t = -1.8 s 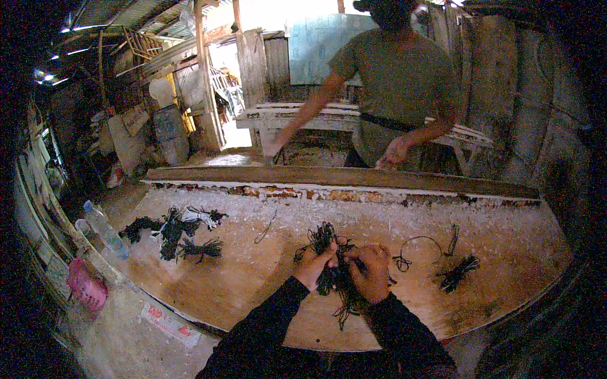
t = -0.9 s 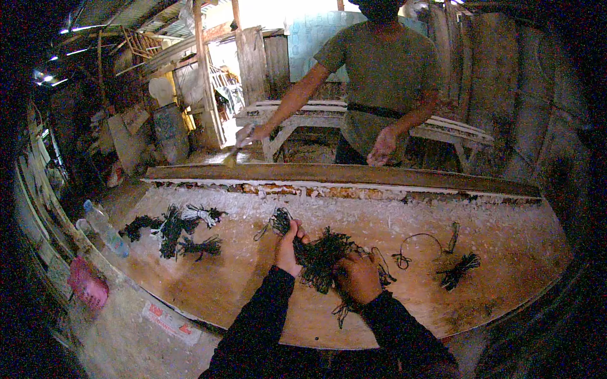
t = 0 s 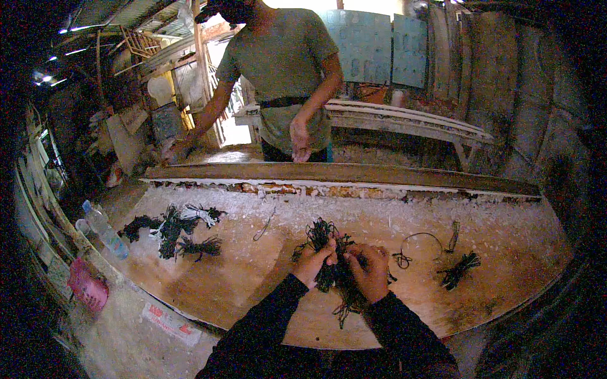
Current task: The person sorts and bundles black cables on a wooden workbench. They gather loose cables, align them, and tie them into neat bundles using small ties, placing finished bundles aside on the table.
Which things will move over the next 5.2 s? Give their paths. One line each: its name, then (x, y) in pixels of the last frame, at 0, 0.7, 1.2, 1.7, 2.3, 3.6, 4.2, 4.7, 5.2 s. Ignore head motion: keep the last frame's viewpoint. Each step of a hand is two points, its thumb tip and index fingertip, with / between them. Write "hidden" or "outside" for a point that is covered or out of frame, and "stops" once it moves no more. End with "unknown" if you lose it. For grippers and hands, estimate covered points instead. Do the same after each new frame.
large bundle of looped black cables: (320, 239) (308, 236) (305, 233) (274, 224) (288, 225) stops
left hand: (332, 238)/(335, 247) (321, 233)/(332, 233) (314, 228)/(323, 240) (277, 215)/(286, 224) (294, 221)/(305, 224) (292, 219)/(300, 219) stops
right hand: (348, 257)/(350, 252) (352, 254)/(354, 247) (343, 261)/(341, 255) (333, 270)/(326, 256) (348, 257)/(346, 247) (340, 263)/(336, 244) (344, 268)/(340, 258) (345, 266)/(342, 257) (360, 246)/(364, 243)

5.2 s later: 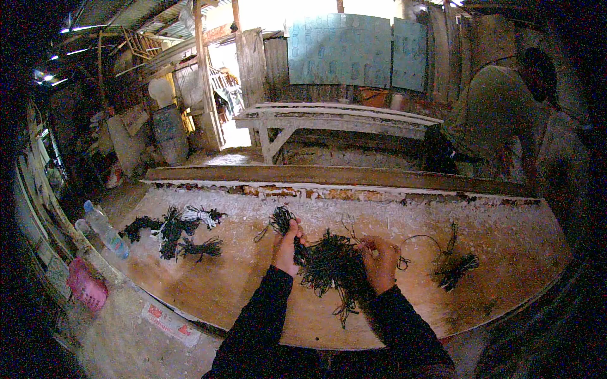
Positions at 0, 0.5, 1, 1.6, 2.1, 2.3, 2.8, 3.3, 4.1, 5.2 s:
large bundle of looped black cables: (285, 225) (316, 239) (298, 230) (286, 225) (289, 230) (314, 238) (305, 234) (286, 226) (309, 238) (285, 226)
left hand: (293, 222)/(301, 223) (329, 242)/(327, 250) (307, 228)/(315, 235) (291, 223)/(300, 226) (300, 227)/(306, 230) (327, 241)/(333, 239) (315, 232)/(321, 240) (292, 223)/(300, 229) (326, 240)/(325, 242) (294, 223)/(300, 227)
right hand: (360, 248)/(364, 245) (342, 264)/(343, 260) (342, 263)/(342, 256) (344, 265)/(348, 260) (353, 253)/(358, 251) (342, 265)/(347, 260) (339, 270)/(340, 264) (345, 271)/(343, 265) (371, 244)/(375, 245) (350, 267)/(344, 259)

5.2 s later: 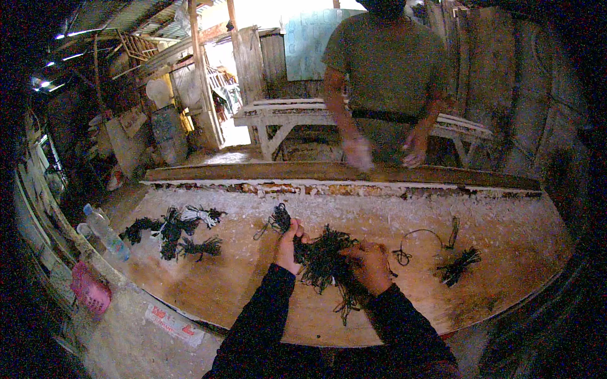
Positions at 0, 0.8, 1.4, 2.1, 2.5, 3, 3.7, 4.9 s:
large bundle of looped black cables: (284, 224) (284, 223) (299, 227) (332, 249) (301, 228) (324, 254) (307, 236) (315, 237)
left hand: (292, 220)/(299, 224) (293, 219)/(299, 223) (305, 223)/(318, 227) (347, 261)/(347, 259) (315, 228)/(319, 235) (322, 254)/(328, 238) (326, 237)/(325, 237) (326, 240)/(331, 245)
right hand: (350, 263)/(344, 255) (349, 266)/(348, 263) (355, 247)/(357, 246) (357, 248)/(360, 246) (362, 243)/(362, 242) (368, 236)/(368, 236) (352, 251)/(359, 241) (346, 255)/(346, 249)

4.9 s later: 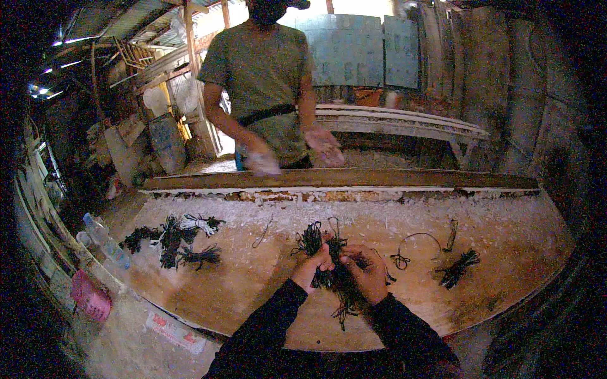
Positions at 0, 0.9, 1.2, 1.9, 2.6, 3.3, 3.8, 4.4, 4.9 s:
large bundle of looped black cables: (313, 244) (293, 237) (273, 231) (297, 237) (319, 244) (279, 232) (278, 232) (309, 241) (309, 240)
left hand: (324, 246)/(329, 251) (299, 233)/(307, 243) (281, 225)/(287, 236) (312, 236)/(312, 241) (330, 247)/(337, 252) (289, 229)/(294, 241) (289, 228)/(292, 240) (323, 247)/(327, 239) (322, 241)/(325, 252)
right hand: (344, 261)/(344, 255) (343, 263)/(340, 256) (343, 271)/(339, 262) (353, 252)/(355, 248) (338, 269)/(336, 260) (339, 277)/(333, 267) (346, 269)/(342, 263) (343, 261)/(345, 255) (340, 267)/(339, 261)

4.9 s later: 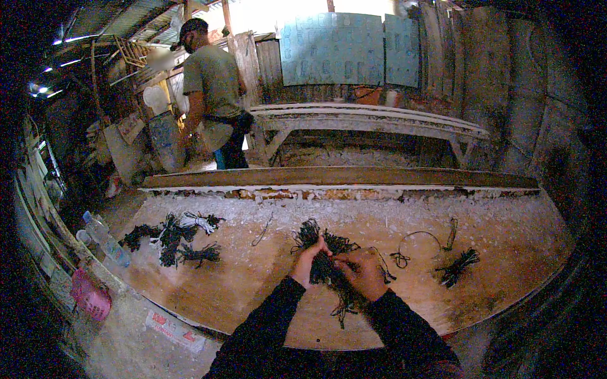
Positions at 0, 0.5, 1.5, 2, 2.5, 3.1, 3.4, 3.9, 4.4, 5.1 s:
large bundle of looped black cables: (309, 238) (280, 229) (322, 244) (321, 245) (322, 244) (287, 231) (288, 231) (305, 238) (330, 250) (291, 232)
left hand: (322, 239)/(325, 250) (289, 225)/(294, 238) (332, 247)/(340, 253) (334, 248)/(336, 250) (332, 248)/(337, 253) (295, 228)/(304, 239) (296, 228)/(304, 238) (317, 237)/(322, 242) (349, 263)/(343, 255) (303, 229)/(310, 231)
right hand: (340, 265)/(339, 259) (384, 255)/(390, 253) (344, 258)/(343, 255) (343, 260)/(343, 259) (339, 263)/(337, 256) (369, 259)/(373, 254) (363, 263)/(371, 259) (363, 245)/(366, 244) (347, 256)/(347, 256) (358, 272)/(364, 267)

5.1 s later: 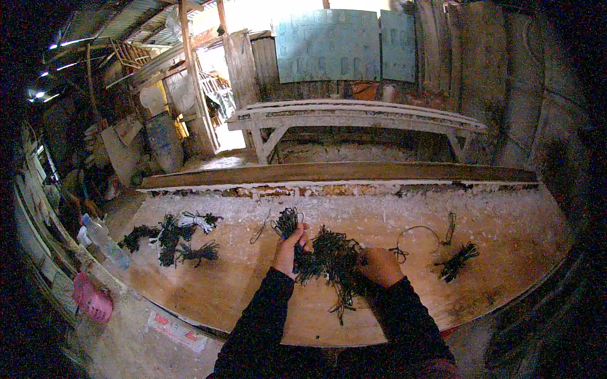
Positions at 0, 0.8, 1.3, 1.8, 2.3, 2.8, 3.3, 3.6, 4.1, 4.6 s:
large bundle of looped black cables: (288, 228) (309, 237) (329, 247) (295, 231) (275, 223) (296, 228) (326, 245) (323, 244) (326, 244) (277, 225)
left hand: (300, 225)/(307, 227) (321, 239)/(326, 240) (348, 259)/(345, 248) (312, 230)/(313, 238) (285, 220)/(290, 228) (301, 227)/(316, 236) (340, 254)/(344, 250) (340, 251)/(340, 238) (344, 257)/(341, 242) (289, 222)/(296, 222)
right hand: (357, 268)/(363, 263) (352, 249)/(356, 251) (342, 254)/(345, 254) (350, 248)/(349, 245) (348, 268)/(340, 259) (352, 245)/(356, 245) (342, 255)/(345, 248) (339, 259)/(338, 248) (341, 261)/(340, 251) (352, 252)/(351, 246)

